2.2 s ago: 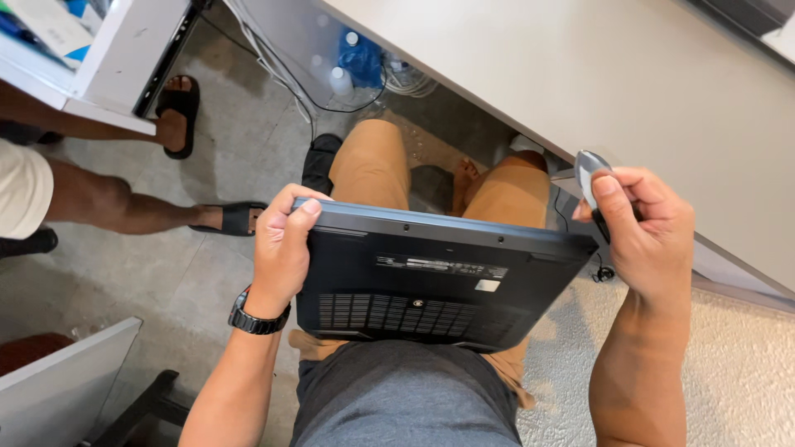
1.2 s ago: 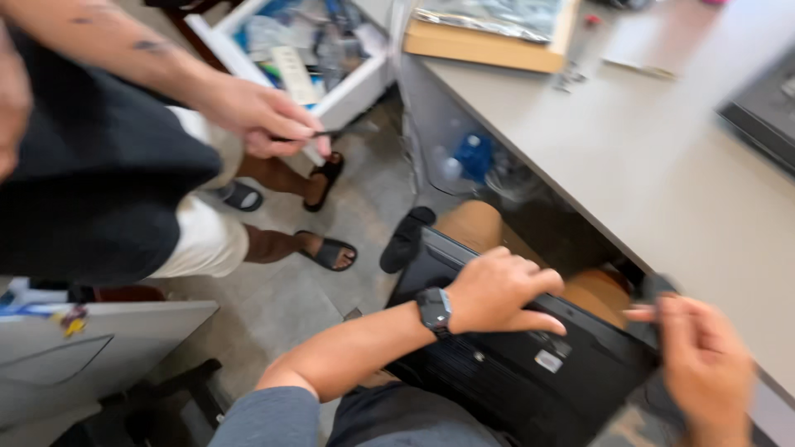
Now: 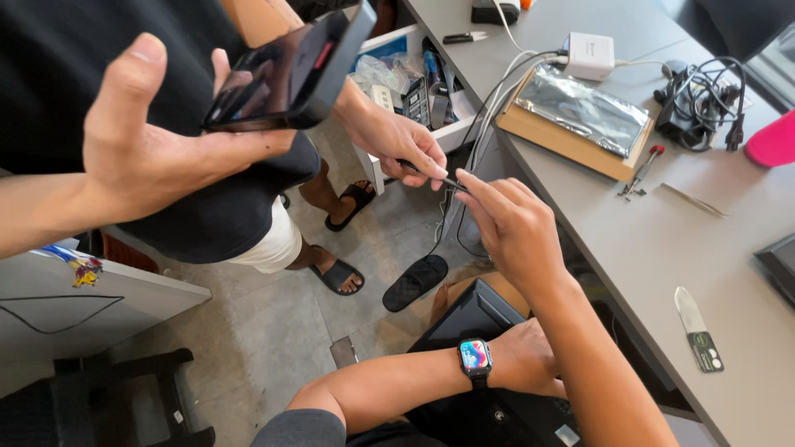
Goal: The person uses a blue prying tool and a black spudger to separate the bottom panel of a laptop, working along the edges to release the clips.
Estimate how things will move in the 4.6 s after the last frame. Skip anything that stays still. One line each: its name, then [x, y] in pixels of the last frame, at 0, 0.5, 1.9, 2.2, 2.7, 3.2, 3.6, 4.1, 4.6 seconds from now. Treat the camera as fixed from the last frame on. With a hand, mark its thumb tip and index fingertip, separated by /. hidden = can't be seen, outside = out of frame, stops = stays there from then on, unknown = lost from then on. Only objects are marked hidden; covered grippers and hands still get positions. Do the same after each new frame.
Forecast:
black laptop: [503, 385] [525, 398] [550, 415] [539, 407] [545, 407] [540, 404] [547, 402] [537, 402] [535, 400]
black spudger stick: [447, 181] [527, 240] outside outside outside outside outside outside outside
left hand: [584, 393]/[569, 368] [574, 404]/[581, 376] [597, 431]/[614, 407] [583, 420]/[605, 401] [586, 423]/[604, 394] [602, 400]/[588, 398] [611, 392]/[605, 394] [605, 394]/[586, 395] [598, 399]/[598, 390]
right hand: [463, 207]/[463, 182] [547, 263]/[524, 261] outside outside outside outside outside outside outside

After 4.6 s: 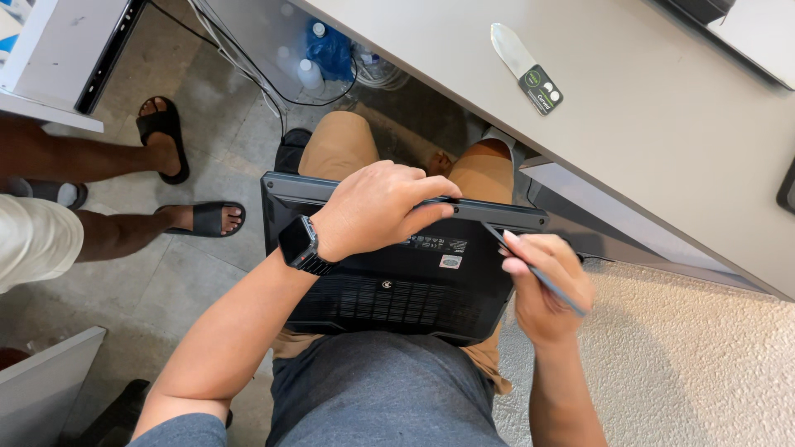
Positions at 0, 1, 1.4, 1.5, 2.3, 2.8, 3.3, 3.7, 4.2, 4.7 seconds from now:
black laptop: [395, 261] [396, 261] [396, 259] [396, 259] [393, 268] [394, 271] [393, 276] [400, 268] [418, 281] [405, 244]
black spudger stick: [534, 269] [475, 255] [480, 261] [495, 259] [518, 254] [536, 243] [725, 145] [657, 77] stops
left hand: [450, 218]/[449, 207] [445, 236]/[450, 201] [446, 237]/[449, 201] [448, 238]/[451, 201] [446, 261]/[445, 223] [447, 268]/[446, 232] [460, 242]/[439, 226] [448, 222]/[431, 224] [486, 267]/[464, 257] [468, 215]/[444, 200]
right hand: [506, 261]/[513, 244] [459, 236]/[456, 228] [461, 237]/[455, 237] [464, 235]/[467, 235] [471, 244]/[473, 239] [485, 247]/[485, 247] [655, 155]/[643, 164] [646, 120]/[673, 113] [591, 290]/[553, 264] [515, 234]/[514, 208]

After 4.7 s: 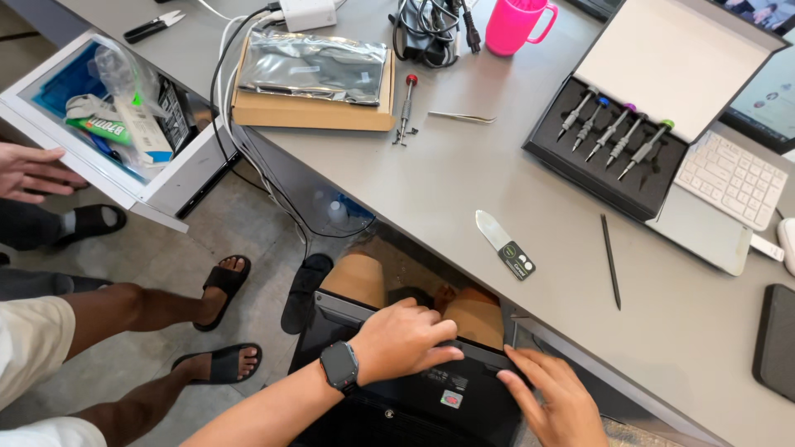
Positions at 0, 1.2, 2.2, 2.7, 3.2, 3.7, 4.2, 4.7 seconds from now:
black spudger stick: [611, 261] [616, 274] [670, 283] [615, 343] [521, 338] [480, 372] [481, 386] [474, 393]
left hand: [463, 363]/[442, 346] [436, 347]/[423, 337] [435, 355]/[420, 343] [420, 345]/[416, 327] [469, 366]/[472, 361] [451, 399]/[449, 399] [444, 418]/[449, 416] [440, 427]/[444, 421]
right hand: [509, 386]/[508, 359] [631, 315]/[636, 326] [661, 296]/[662, 300] [557, 363]/[568, 355] [477, 369]/[484, 360] [453, 405]/[459, 394] [450, 423]/[457, 417] [444, 431]/[451, 423]

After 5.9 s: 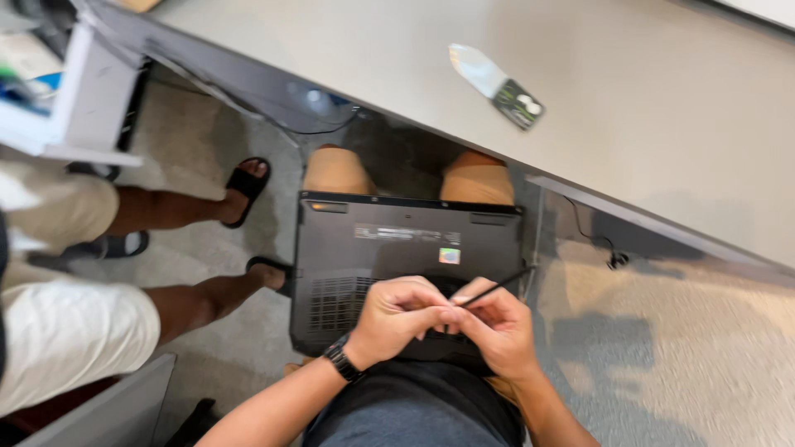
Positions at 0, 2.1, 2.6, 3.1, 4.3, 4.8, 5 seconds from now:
black laptop: [407, 276] [407, 276] [408, 274] [403, 282] [398, 309] [394, 299] [394, 299]
black spudger stick: [491, 289] hidden hidden hidden hidden [626, 110] [626, 110]
left hand: [457, 320]/[452, 320] [420, 261]/[434, 236] [283, 195]/[281, 225] [255, 218]/[282, 216] [233, 271]/[262, 267] [266, 230]/[288, 239] [354, 242]/[368, 236]
right hand: [457, 321]/[463, 315] [548, 243]/[539, 249] [648, 165]/[652, 198] [428, 253]/[436, 209] [444, 309]/[443, 259] [478, 303]/[466, 245] [468, 295]/[463, 242]

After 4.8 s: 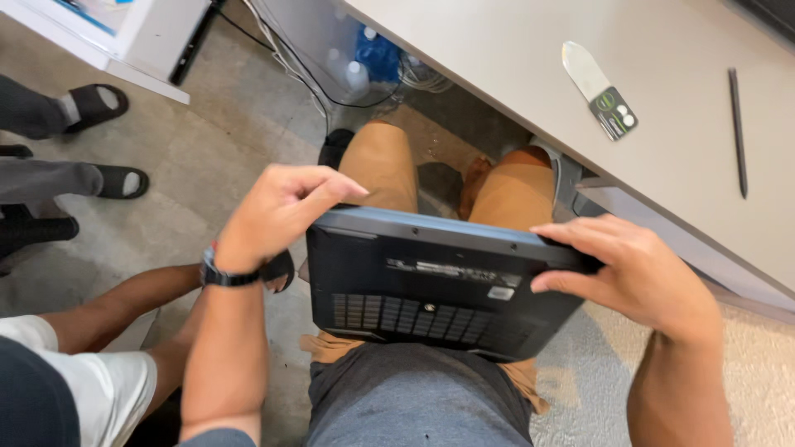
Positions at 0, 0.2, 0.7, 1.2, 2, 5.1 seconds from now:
black laptop: [441, 283] [443, 285] [451, 286] [449, 287] [451, 295] [406, 256]
left hand: [349, 191]/[364, 205] [440, 218]/[446, 215] [464, 235]/[457, 234] [461, 240]/[445, 226] [458, 250]/[438, 225] unknown
right hand: [542, 298]/[538, 240] [534, 290]/[536, 237] [540, 298]/[542, 244] [537, 300]/[541, 243] [519, 269]/[502, 247] [407, 197]/[407, 188]

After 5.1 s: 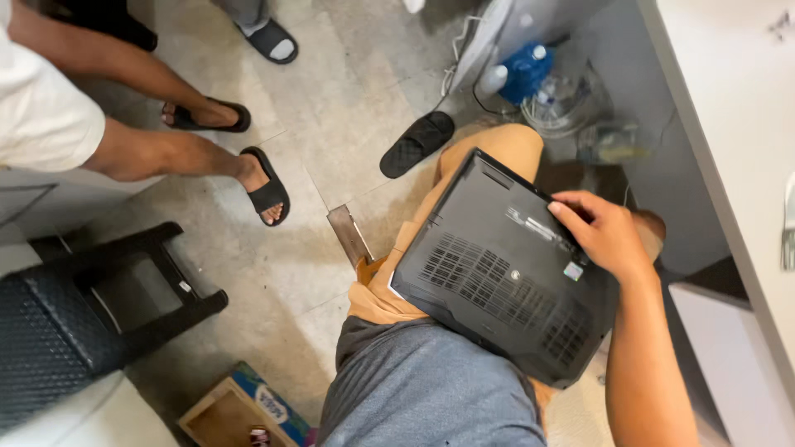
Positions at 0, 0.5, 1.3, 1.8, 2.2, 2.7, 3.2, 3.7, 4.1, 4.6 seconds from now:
black laptop: [515, 263] [528, 275] [615, 301] [571, 299] [560, 280] [598, 277] [596, 283] [568, 292] [565, 275] [574, 250]
blue utility knife: hidden hidden [508, 239] [683, 253] [664, 231] [700, 256] [691, 268] outside outside outside
right hand: [558, 214]/[554, 207] [565, 220]/[554, 215] [547, 306]/[545, 255] [638, 251]/[640, 219] [638, 240]/[621, 247] [656, 260]/[639, 265] [650, 275]/[628, 267] outside outside outside

